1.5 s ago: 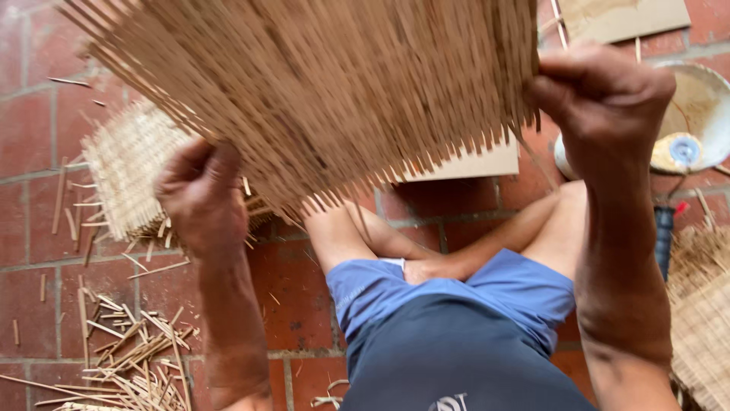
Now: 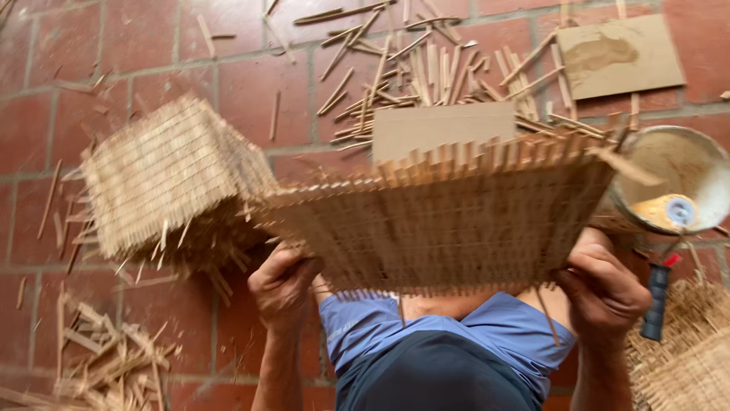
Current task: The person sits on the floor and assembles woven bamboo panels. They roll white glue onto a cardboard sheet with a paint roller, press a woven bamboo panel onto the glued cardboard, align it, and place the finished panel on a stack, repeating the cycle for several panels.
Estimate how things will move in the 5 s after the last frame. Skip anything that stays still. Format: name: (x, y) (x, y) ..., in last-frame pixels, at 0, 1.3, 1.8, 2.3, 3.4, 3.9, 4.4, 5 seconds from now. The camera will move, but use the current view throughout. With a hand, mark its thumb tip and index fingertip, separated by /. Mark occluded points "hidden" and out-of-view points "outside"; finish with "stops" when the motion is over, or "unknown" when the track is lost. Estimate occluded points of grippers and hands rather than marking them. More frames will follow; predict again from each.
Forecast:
woven bamboo panel: (439, 219) (414, 170) (172, 131) (126, 153) (147, 151) (150, 144) stops
left hand: (319, 260)/(311, 247) (286, 195)/(293, 189) (52, 165)/(55, 172) (68, 180)/(66, 179) (94, 183)/(90, 183) (83, 131)/(90, 146) (164, 134)/(126, 130) (172, 133)/(132, 129)
right hand: (554, 269)/(564, 261) (549, 190)/(547, 181) (271, 106)/(268, 100) (203, 150)/(200, 150) (220, 148)/(223, 146) (213, 146)/(209, 141) (206, 137)/(196, 116) (184, 116)/(177, 88)

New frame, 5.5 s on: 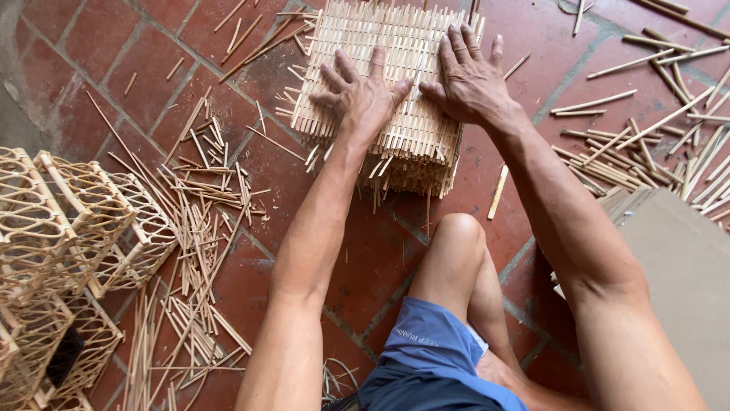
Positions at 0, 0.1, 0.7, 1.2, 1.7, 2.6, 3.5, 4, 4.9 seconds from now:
woven bamboo panel: (388, 78) (386, 77) (383, 86) (389, 86) (386, 87) (385, 84) (388, 89) (379, 116) (379, 116)
left hand: (411, 85)/(375, 46) (412, 83)/(375, 45) (410, 88)/(375, 51) (412, 89)/(375, 49) (413, 86)/(375, 47) (414, 84)/(375, 45) (417, 90)/(366, 53) (374, 67)/(337, 38) (539, 355)/(553, 294)
right hand: (419, 84)/(443, 36) (423, 85)/(446, 40) (438, 86)/(453, 47) (462, 66)/(490, 40) (443, 77)/(493, 27) (417, 164)/(448, 88) (526, 100)/(568, 36) unknown

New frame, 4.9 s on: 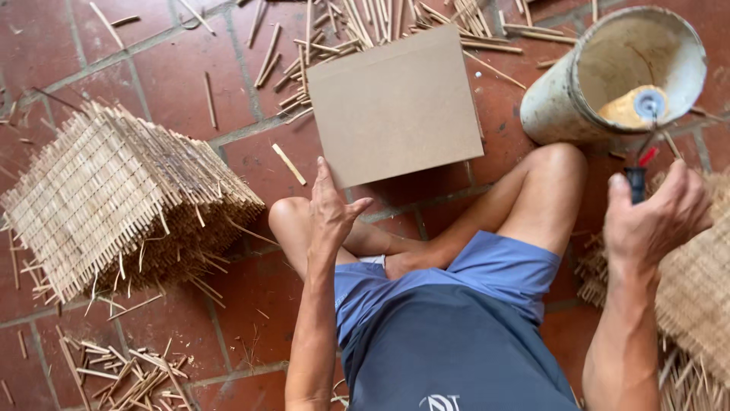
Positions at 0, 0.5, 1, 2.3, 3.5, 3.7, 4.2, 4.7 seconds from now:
paint roller: (639, 108) (639, 108) (639, 108) (659, 78) (641, 67) (647, 62) (677, 47) (485, 7)
left hand: (367, 196)/(315, 156) (352, 179)/(330, 180) (345, 176)/(328, 180) (385, 154)/(378, 134) (417, 174)/(401, 126) (418, 169)/(398, 121) (337, 162)/(312, 148) (349, 154)/(331, 142)
right hand: (596, 183)/(646, 165) (472, 155)/(488, 138) (473, 147)/(487, 133) (652, 171)/(681, 170) (653, 150)/(682, 135) (658, 150)/(682, 138) (683, 146)/(659, 148) (550, 80)/(544, 76)

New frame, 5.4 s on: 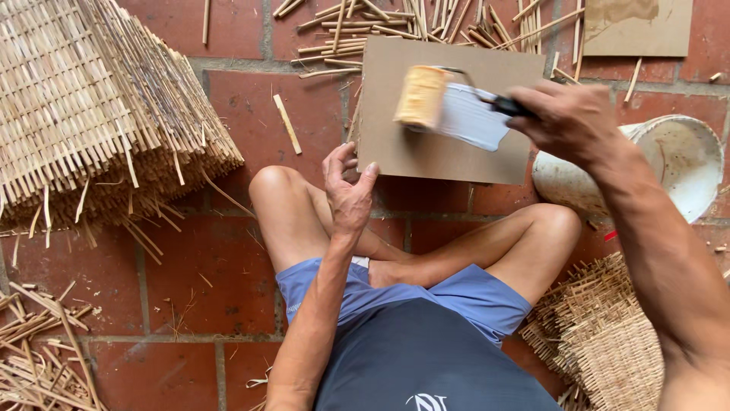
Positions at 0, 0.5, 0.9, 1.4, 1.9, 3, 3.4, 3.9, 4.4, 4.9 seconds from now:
paint roller: (423, 98) (478, 93) (466, 66) (378, 50) (564, 65) (548, 96) (369, 91) (550, 116) (366, 126) (545, 146)
left hand: (375, 166)/(354, 144) (375, 164)/(356, 143) (374, 165)/(354, 143) (372, 163)/(352, 141) (370, 169)/(347, 146) (370, 167)/(345, 145) (373, 164)/(341, 146) (372, 168)/(339, 150) (346, 200)/(331, 185) (347, 200)/(346, 190)
right hand: (517, 122)/(522, 101) (559, 97)/(566, 82) (559, 68)/(559, 44) (475, 41)/(469, 23) (657, 90)/(663, 66) (624, 118)/(631, 99) (460, 88)/(455, 68) (632, 131)/(640, 114) (459, 126)/(455, 105) (629, 164)/(632, 146)

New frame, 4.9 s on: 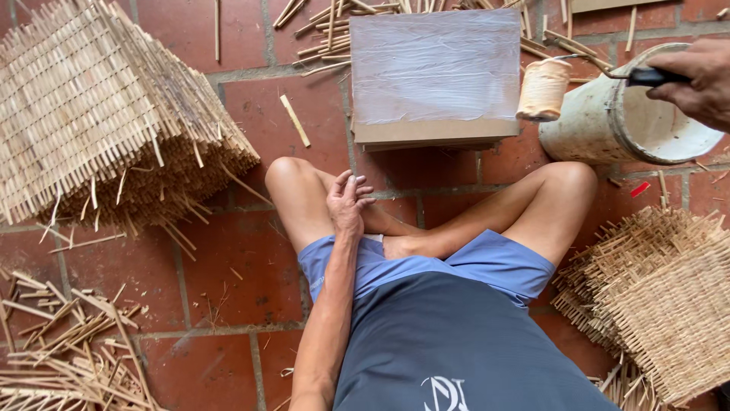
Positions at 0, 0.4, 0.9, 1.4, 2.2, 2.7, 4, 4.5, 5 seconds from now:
paint roller: (544, 90) (391, 113) (520, 116) (385, 124) (430, 123) (487, 87) (373, 113) (541, 73) (358, 57)
right hand: (634, 90)/(634, 72) (474, 105)/(474, 88) (617, 118)/(618, 97) (466, 119)/(465, 100) (477, 204)/(481, 179) (561, 107)/(556, 88) (454, 104)/(447, 86) (624, 65)/(625, 44) (437, 37)/(432, 15)

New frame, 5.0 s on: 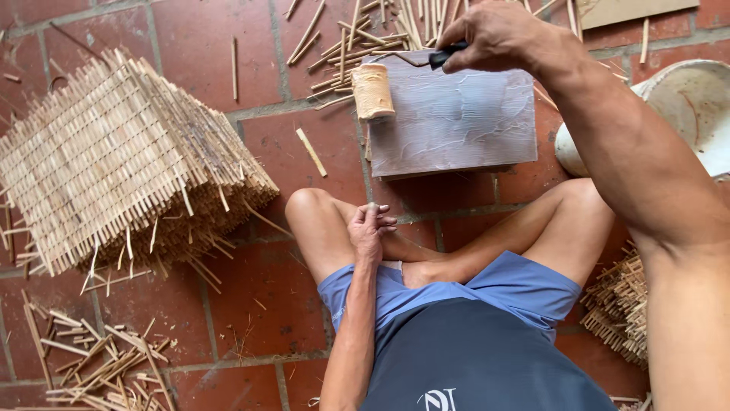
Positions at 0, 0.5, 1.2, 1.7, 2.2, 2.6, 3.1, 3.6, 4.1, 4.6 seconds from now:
paint roller: (373, 92) (644, 61) (680, 189) (688, 186) stops
woven bamboo panel: (700, 338) (700, 338) (700, 338) (694, 347) (693, 344) (699, 376) (681, 379) (647, 251) (424, 135) (422, 138)
left hand: (371, 198)/(378, 200) (376, 202)/(381, 199) (391, 228)/(395, 227) (628, 379)/(639, 341) (669, 347)/(663, 303) (666, 375)/(670, 375) (654, 383)/(666, 385) (551, 257)/(548, 223) (376, 155)/(359, 127) (377, 154)/(362, 125)
right hand: (451, 72)/(444, 51) (722, 100)/(723, 83) (650, 286)/(684, 275) outside outside outside outside outside (530, 141)/(531, 131) (529, 144)/(532, 136)

